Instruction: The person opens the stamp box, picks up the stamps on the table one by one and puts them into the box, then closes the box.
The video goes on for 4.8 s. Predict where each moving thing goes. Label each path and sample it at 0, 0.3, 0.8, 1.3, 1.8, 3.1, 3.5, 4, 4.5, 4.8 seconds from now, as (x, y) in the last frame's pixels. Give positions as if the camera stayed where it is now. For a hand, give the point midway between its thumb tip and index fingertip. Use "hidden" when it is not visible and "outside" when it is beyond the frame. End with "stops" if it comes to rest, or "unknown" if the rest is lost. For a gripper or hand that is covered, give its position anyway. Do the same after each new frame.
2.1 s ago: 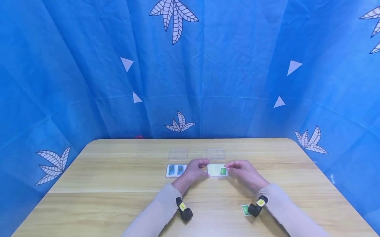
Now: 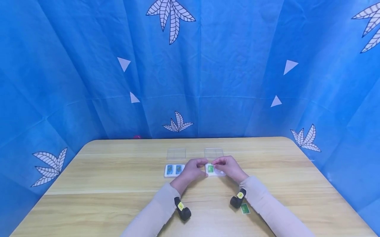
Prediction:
right hand: (211, 166) (212, 166) (212, 165) (215, 164) (225, 172) (243, 201) (244, 206) stops

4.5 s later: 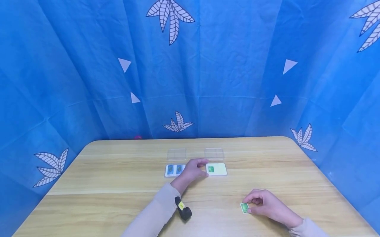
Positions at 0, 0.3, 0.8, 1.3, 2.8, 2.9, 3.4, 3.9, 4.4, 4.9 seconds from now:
green stamp: (245, 207) (245, 207) (245, 206) (246, 206) (239, 196) (237, 193) (231, 181) (226, 171) (223, 168) (222, 167)
right hand: (244, 208) (244, 208) (245, 207) (245, 205) (238, 194) (237, 191) (230, 179) (226, 169) (223, 166) (222, 165)

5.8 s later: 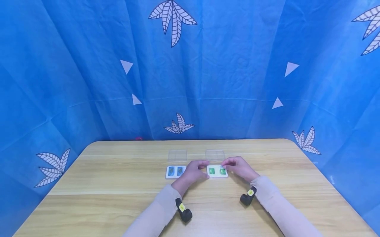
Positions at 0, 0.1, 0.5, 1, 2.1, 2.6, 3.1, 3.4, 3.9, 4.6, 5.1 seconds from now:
right hand: (221, 167) (221, 167) (221, 165) (220, 157) (217, 152) (217, 154) unknown

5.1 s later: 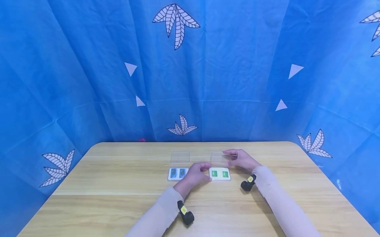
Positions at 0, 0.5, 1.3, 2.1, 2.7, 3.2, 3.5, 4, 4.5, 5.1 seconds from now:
clear plastic lid: (220, 158) (223, 162) (222, 170) (219, 172) stops
right hand: (222, 159) (226, 163) (225, 171) (222, 173) (221, 173) (221, 172) (221, 173) (221, 173) (226, 172) (226, 172)

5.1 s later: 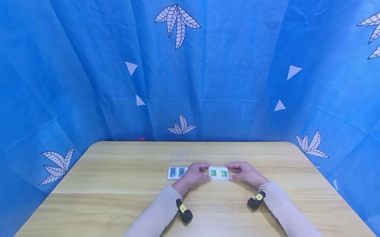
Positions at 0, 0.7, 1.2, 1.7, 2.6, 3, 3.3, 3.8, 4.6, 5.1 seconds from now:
left hand: (209, 172) (209, 172) (209, 173) (209, 172) (200, 163) (192, 162) (183, 162) (173, 164) (168, 171) (167, 172)
right hand: (226, 173) (226, 172) (225, 173) (226, 172) (218, 164) (211, 163) (203, 162) (193, 159) (185, 156) (182, 156)

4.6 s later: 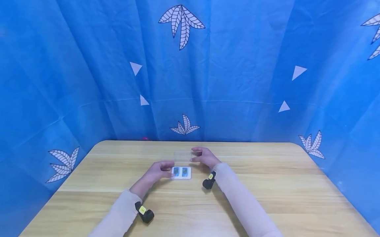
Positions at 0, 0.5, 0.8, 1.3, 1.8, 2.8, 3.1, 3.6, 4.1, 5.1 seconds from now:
clear plastic lid: (183, 157) (183, 156) (183, 156) (183, 156) (184, 159) (181, 170) stops
right hand: (189, 155) (186, 156) (185, 157) (185, 158) (187, 159) (185, 167) (185, 170) stops

